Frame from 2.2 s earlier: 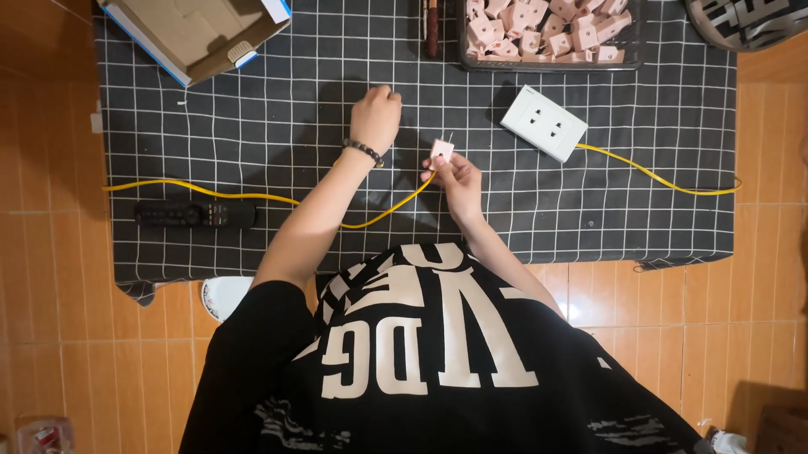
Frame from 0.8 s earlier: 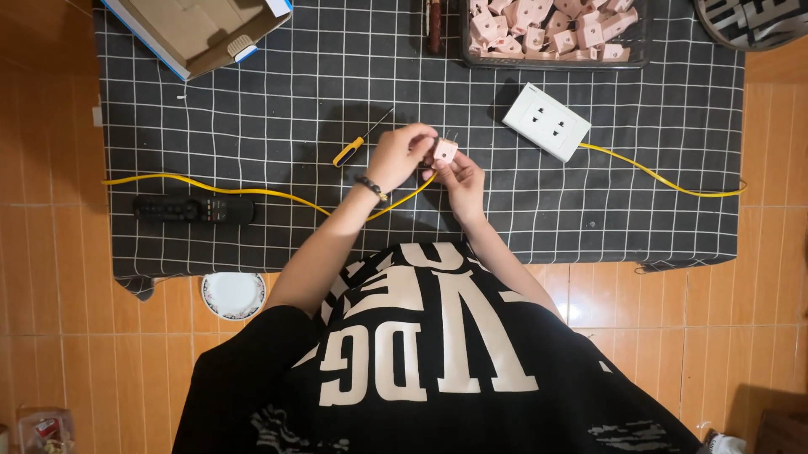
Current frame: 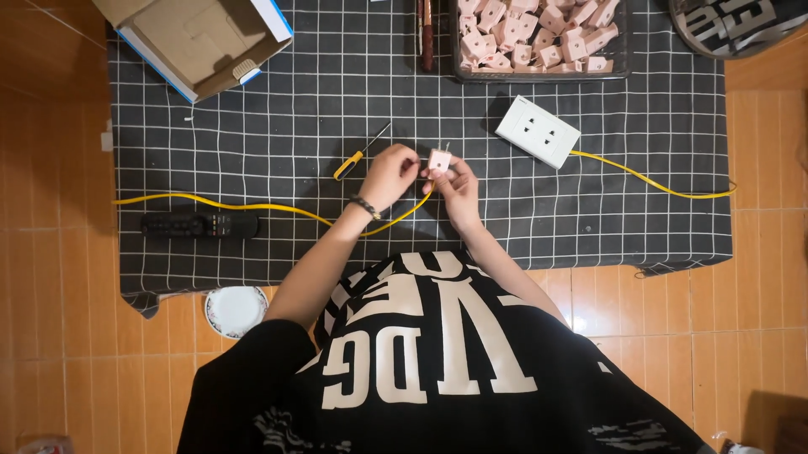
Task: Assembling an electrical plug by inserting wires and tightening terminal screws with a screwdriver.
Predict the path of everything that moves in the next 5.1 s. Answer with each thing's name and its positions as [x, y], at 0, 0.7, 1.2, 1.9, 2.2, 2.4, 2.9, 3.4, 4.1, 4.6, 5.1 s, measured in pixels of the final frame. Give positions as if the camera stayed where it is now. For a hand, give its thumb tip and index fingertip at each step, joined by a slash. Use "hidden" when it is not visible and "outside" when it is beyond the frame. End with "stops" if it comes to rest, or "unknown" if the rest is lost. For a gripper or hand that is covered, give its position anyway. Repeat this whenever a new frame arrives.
pink plug with yellow cable: [439, 161] [408, 153] [407, 153] [415, 144] [416, 143] [416, 144] [411, 147] stops
left hand: [417, 167]/[417, 162] [400, 154]/[392, 146] [403, 157]/[389, 148] [386, 146]/[383, 139] [394, 184]/[396, 178] [394, 181]/[396, 178] [394, 159]/[399, 147] [404, 154]/[407, 152] [404, 154]/[402, 153] [407, 156]/[402, 158] [409, 158]/[406, 151]
right hand: [435, 169]/[436, 154] [404, 162]/[404, 148] [404, 163]/[406, 151] [412, 150]/[409, 149] [415, 150]/[412, 150] [412, 152]/[410, 150] [406, 155]/[406, 153] [403, 156]/[406, 151] stops

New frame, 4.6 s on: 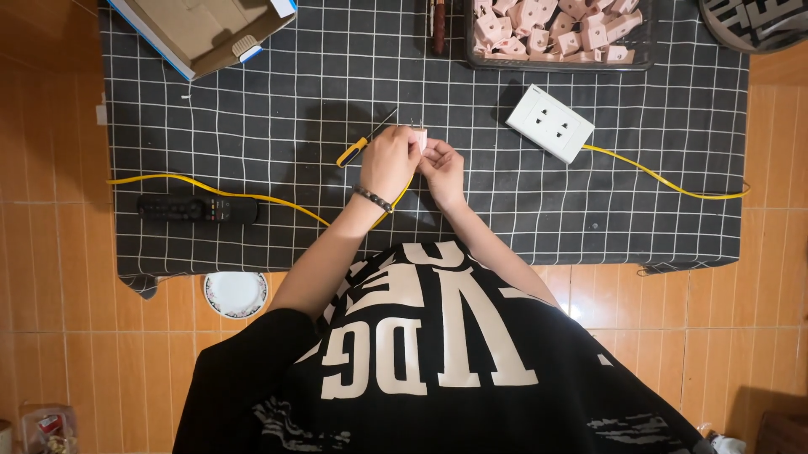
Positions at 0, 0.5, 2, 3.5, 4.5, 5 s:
yellow-handled screwdriver: [362, 143] [362, 143] [362, 138] [380, 162] [386, 149] [389, 144]
left hand: [416, 145]/[410, 147] [417, 148]/[415, 140] [351, 137]/[355, 130] [390, 162]/[376, 163] [415, 151]/[412, 148] [393, 153]/[393, 136]

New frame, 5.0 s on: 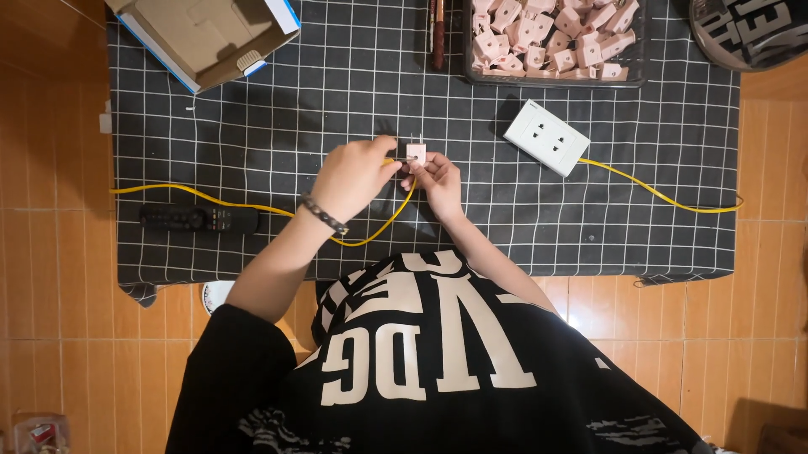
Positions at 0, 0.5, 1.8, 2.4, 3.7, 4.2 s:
yellow-handled screwdriver: [389, 161] [377, 119] hidden [368, 143] hidden hidden
left hand: [393, 165]/[393, 149] [370, 132]/[380, 127] [386, 142]/[394, 140] [360, 130]/[365, 127] [424, 164]/[420, 162] [413, 142]/[398, 140]

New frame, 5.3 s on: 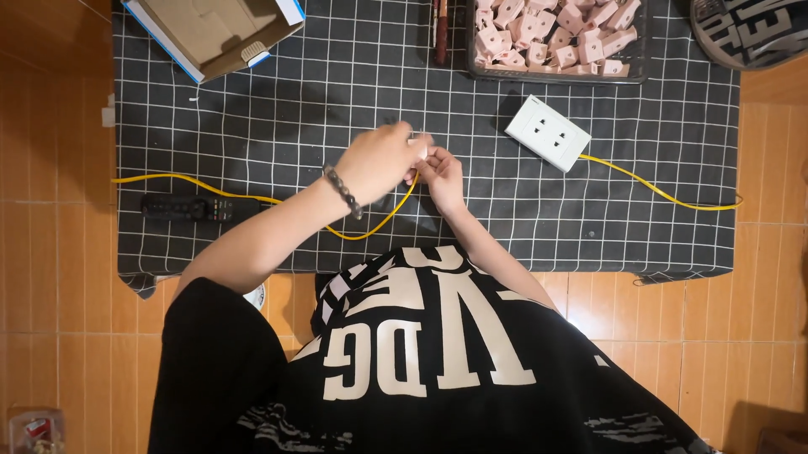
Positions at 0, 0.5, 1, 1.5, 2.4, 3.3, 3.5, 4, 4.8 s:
pink plug with yellow cable: [423, 153] [419, 149] [422, 150] [420, 145] [436, 144] [470, 161] [474, 155] [461, 182] [430, 157]
yellow-handled screwdriver: hidden hidden hidden hidden [393, 173] [354, 127] stops
white socket box with yellow cable: [548, 132] [548, 132] [548, 132] [548, 132] [548, 132] [548, 132] [548, 132] [548, 132] [483, 149]
left hand: [431, 138]/[413, 148] [407, 144]/[412, 137] [415, 168]/[424, 135] [435, 153]/[413, 149] [397, 182]/[393, 176] [359, 136]/[352, 118] [464, 239]/[470, 229] [453, 187]/[458, 166] [416, 154]/[425, 146]
right hand: [414, 158]/[414, 152] [414, 157]/[414, 153] [416, 158]/[415, 152] [418, 159]/[417, 154] [431, 157]/[437, 145] [464, 158]/[461, 155] [472, 150]/[463, 148] [464, 182]/[452, 178] [478, 182]/[491, 128]

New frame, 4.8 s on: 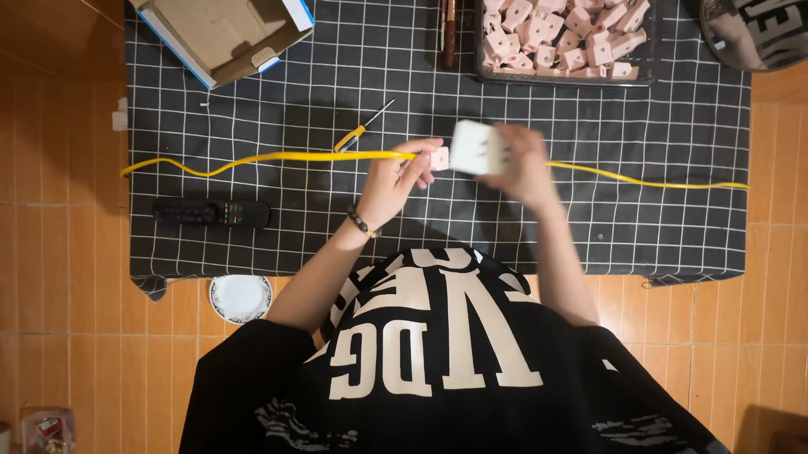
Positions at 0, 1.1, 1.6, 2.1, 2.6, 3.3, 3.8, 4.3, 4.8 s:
white socket box with yellow cable: [490, 150] [457, 163] [453, 165] stops
left hand: [424, 156]/[433, 148] [453, 156]/[452, 156] [448, 171]/[455, 146] [443, 176]/[447, 152] [443, 179]/[447, 155] [442, 178]/[447, 154] [442, 178]/[427, 126] [444, 177]/[444, 136] [444, 177]/[448, 148]
right hand: [485, 184]/[498, 130] [432, 186]/[450, 138] [432, 184]/[449, 142] [435, 193]/[450, 145] [434, 194]/[450, 148] [435, 192]/[450, 147] [436, 192]/[467, 130] [436, 193]/[460, 135] [434, 193]/[449, 148]

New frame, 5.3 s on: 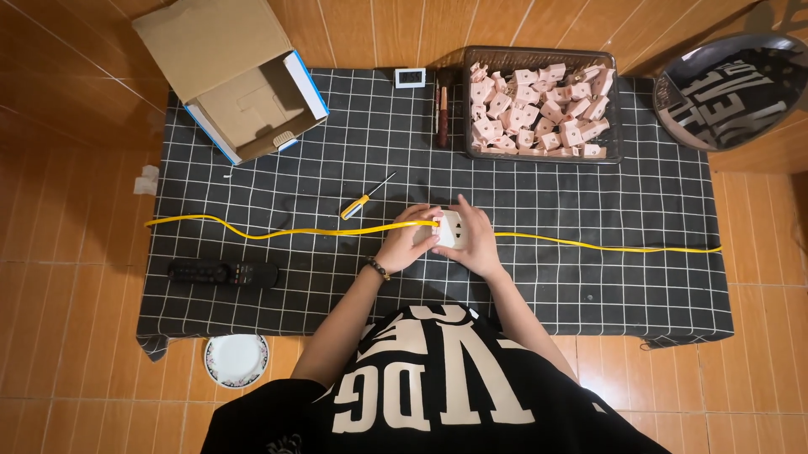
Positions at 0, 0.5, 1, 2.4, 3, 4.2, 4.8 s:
pink plug with yellow cable: [437, 226] [437, 226] [437, 226] [462, 224] stops
left hand: [438, 237]/[442, 210] [439, 236]/[435, 198] [438, 237]/[432, 196] [468, 233]/[472, 214] [436, 248]/[435, 214] stops
right hand: [432, 250]/[458, 196] [431, 252]/[452, 200] [433, 250]/[453, 200] [435, 245]/[476, 189] [435, 257]/[463, 199] [435, 254]/[456, 204] [436, 253]/[450, 211]

